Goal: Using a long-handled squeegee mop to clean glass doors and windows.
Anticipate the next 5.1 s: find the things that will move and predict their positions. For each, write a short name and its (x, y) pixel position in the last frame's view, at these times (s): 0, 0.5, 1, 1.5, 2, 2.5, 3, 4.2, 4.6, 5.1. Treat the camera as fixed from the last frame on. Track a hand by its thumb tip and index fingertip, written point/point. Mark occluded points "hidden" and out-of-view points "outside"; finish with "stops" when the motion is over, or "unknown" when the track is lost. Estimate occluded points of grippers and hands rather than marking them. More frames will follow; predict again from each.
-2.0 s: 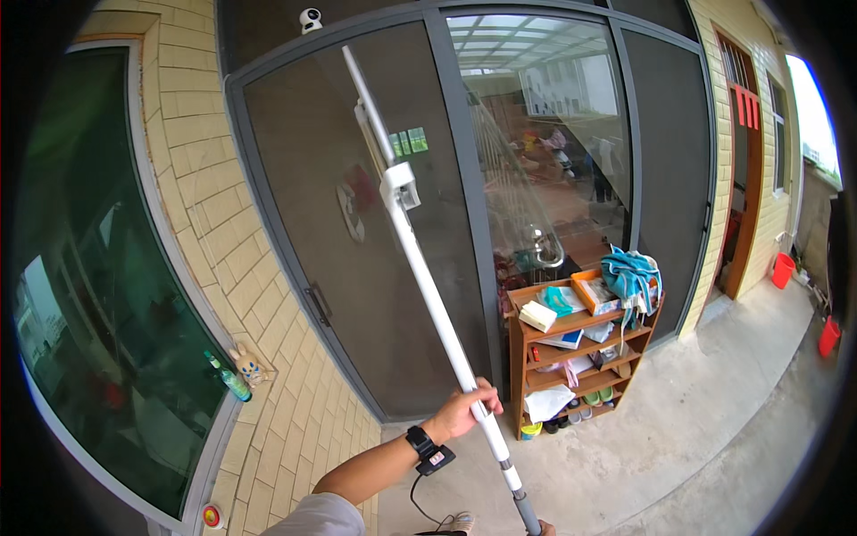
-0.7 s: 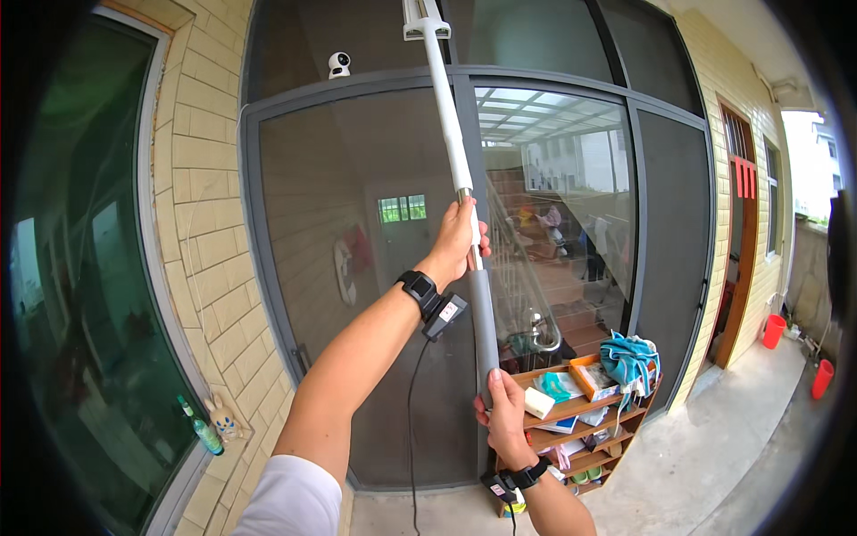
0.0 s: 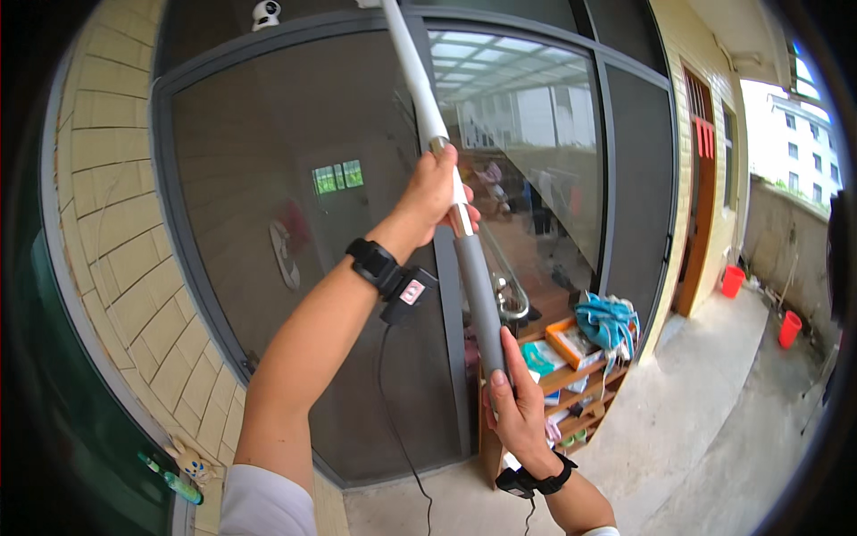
long-handled white flat mop: (423, 100) outside (429, 64) outside (374, 60) outside (395, 28) (421, 114) (372, 57) (319, 128)
left hand: (451, 145)/(454, 162) (493, 202)/(465, 139) (482, 322)/(490, 241) (381, 495)/(376, 457) (359, 526)/(365, 514) (372, 521)/(378, 511) (363, 524)/(368, 517) outside/(381, 528) outside/(383, 524) outside/(371, 529)
right hand: (496, 374)/(506, 332) (531, 162)/(526, 134) (546, 324)/(546, 282) (514, 132)/(517, 113) (499, 342)/(508, 297) (519, 200)/(524, 174) (521, 256)/(526, 221) (515, 363)/(524, 324) (490, 293)/(494, 247) (420, 375)/(431, 333)

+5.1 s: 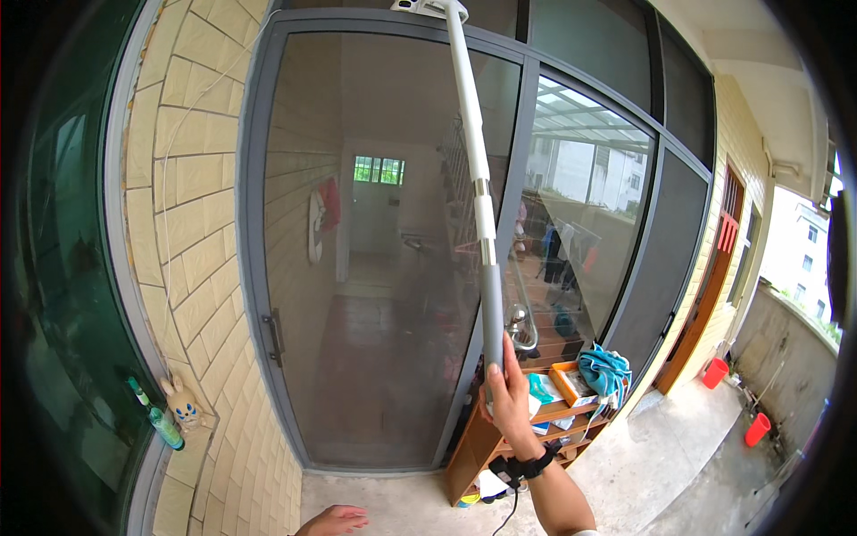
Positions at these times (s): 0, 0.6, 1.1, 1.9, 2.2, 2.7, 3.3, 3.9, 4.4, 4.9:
long-handled white flat mop: (473, 134) (457, 36) (374, 13) (362, 10) (319, 19) (251, 45) outside (229, 83) (237, 119) (257, 118)
left hand: (363, 520)/(363, 511) (353, 509)/(354, 497) (358, 333)/(389, 317) (309, 266)/(339, 299) (251, 272)/(280, 302) (215, 308)/(249, 326) (206, 148)/(239, 158) (194, 332)/(229, 347) (226, 381)/(259, 398) (255, 375)/(284, 397)
right hand: (496, 366)/(509, 334) (525, 256)/(532, 218) (377, 244)/(408, 200) (320, 129)/(334, 136) (272, 134)/(293, 137) (227, 178)/(246, 168) (241, 51)/(255, 55) (207, 189)/(245, 140) (226, 239)/(253, 180) (251, 227)/(276, 164)

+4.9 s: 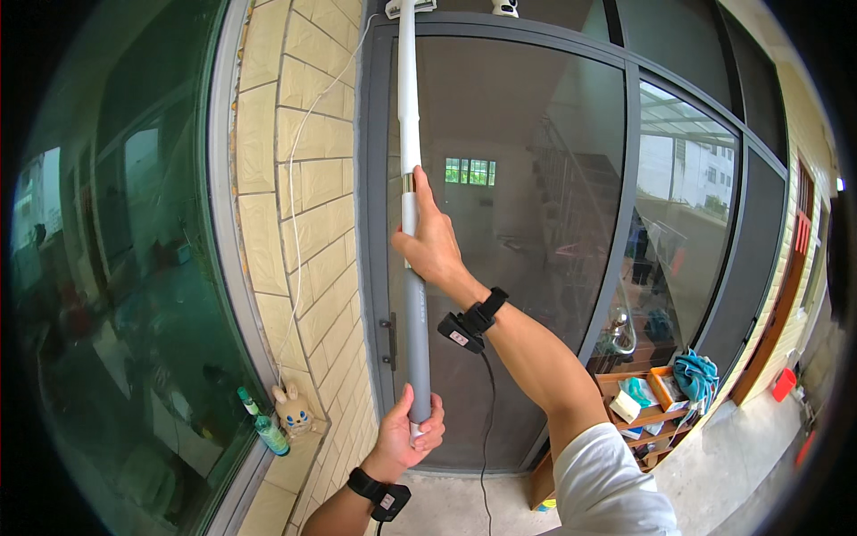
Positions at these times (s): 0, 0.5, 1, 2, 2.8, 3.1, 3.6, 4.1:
long-handled white flat mop: (408, 123) (450, 133) (472, 100) (577, 12) outside outside (393, 45) (383, 125)
left hand: (404, 385)/(437, 406) (435, 396)/(463, 420) (434, 361)/(463, 387) (531, 158)/(556, 197) (391, 151)/(416, 183) (355, 179)/(384, 209) (364, 277)/(394, 305) (377, 398)/(402, 420)
right hand: (405, 235)/(429, 171) (447, 249)/(471, 186) (456, 204)/(485, 148) (529, 52)/(539, 38) (431, 33)/(445, 21) (374, 54)/(390, 32) (378, 122)/(398, 88) (373, 242)/(400, 190)

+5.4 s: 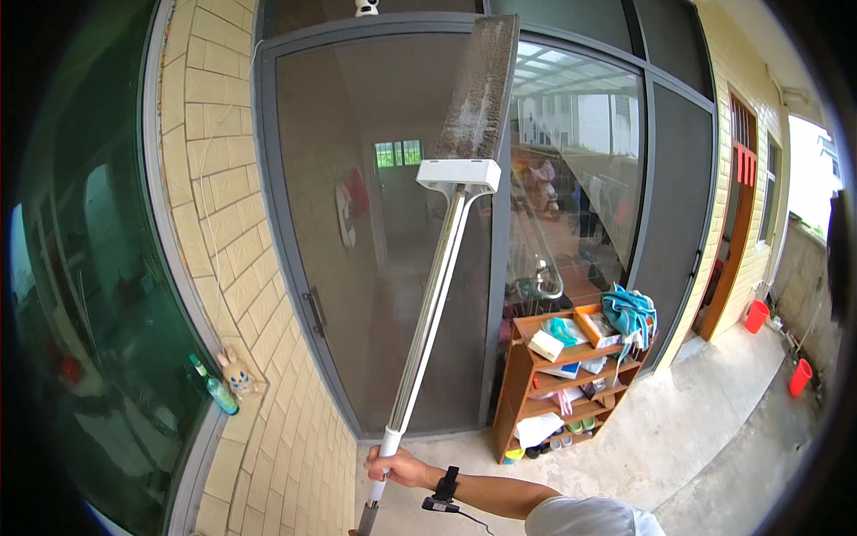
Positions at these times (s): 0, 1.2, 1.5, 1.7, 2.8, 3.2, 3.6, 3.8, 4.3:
long-handled white flat mop: (422, 342) (533, 373) (537, 342) (539, 321) (511, 389) (520, 291) (520, 326) (513, 371) (508, 446)
left hand: outside/(362, 534) (566, 397)/(560, 411) (563, 342)/(558, 351) (561, 322)/(551, 320) (543, 401)/(533, 404) (543, 285)/(532, 290) (540, 308)/(531, 310) (536, 366)/(528, 366) (528, 447)/(522, 447)
right hand: (372, 467)/(382, 468) outside/(558, 535) outside (548, 525)/(558, 532) outside (550, 515)/(541, 523) (550, 523)/(542, 534) outside outside

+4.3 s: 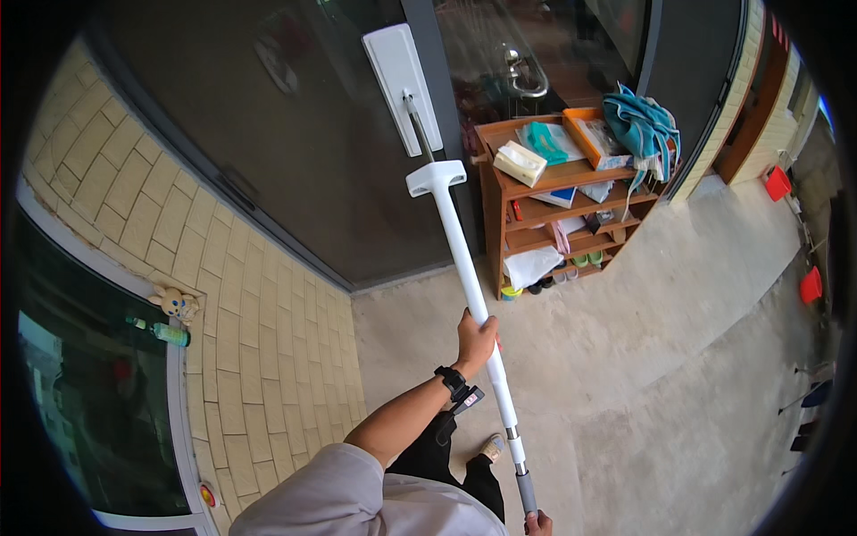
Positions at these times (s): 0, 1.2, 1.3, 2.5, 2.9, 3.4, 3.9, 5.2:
long-handled white flat mop: (475, 306) (474, 342) (474, 341) (404, 45) (381, 65) (361, 78) (400, 174) (462, 344)
left hand: (494, 316)/(487, 315) (489, 351)/(484, 359) (490, 351)/(485, 359) (439, 24)/(432, 43) (413, 59)/(401, 57) (387, 65)/(377, 64) (419, 183)/(407, 166) (475, 356)/(472, 358)
right hand: (532, 512)/(528, 519) (512, 519)/(513, 529) (513, 520)/(515, 530) (526, 435)/(520, 441) (506, 435)/(503, 436) (511, 432)/(508, 438) (513, 449)/(514, 456) (514, 507)/(520, 521)

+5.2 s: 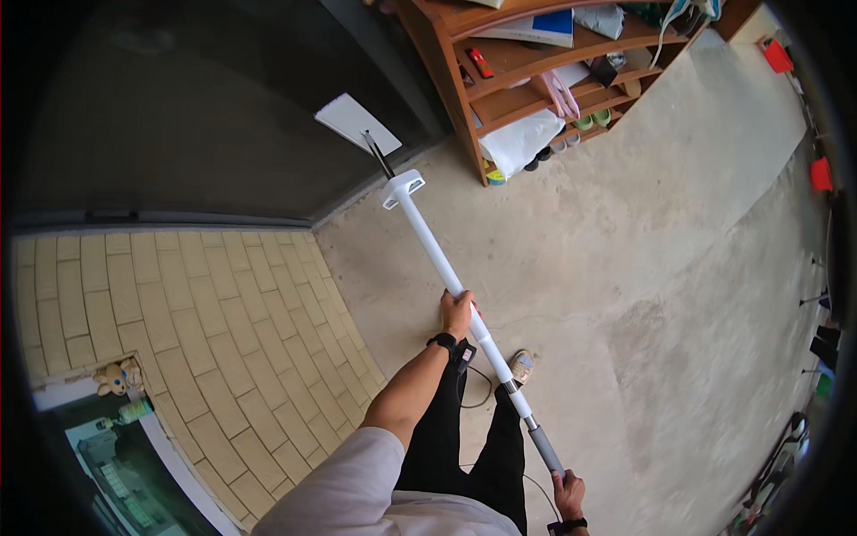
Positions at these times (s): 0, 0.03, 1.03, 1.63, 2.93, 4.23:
long-handled white flat mop: (449, 279) (448, 278) (398, 281) (58, 171) hidden (400, 214)
left hand: (470, 293)/(467, 295) (468, 292)/(465, 295) (446, 308)/(439, 325) unknown
right hand: (553, 472)/(562, 483) (550, 471)/(559, 482) (563, 493)/(569, 493) (540, 461)/(542, 458) (537, 528)/(528, 514) (581, 461)/(584, 463)

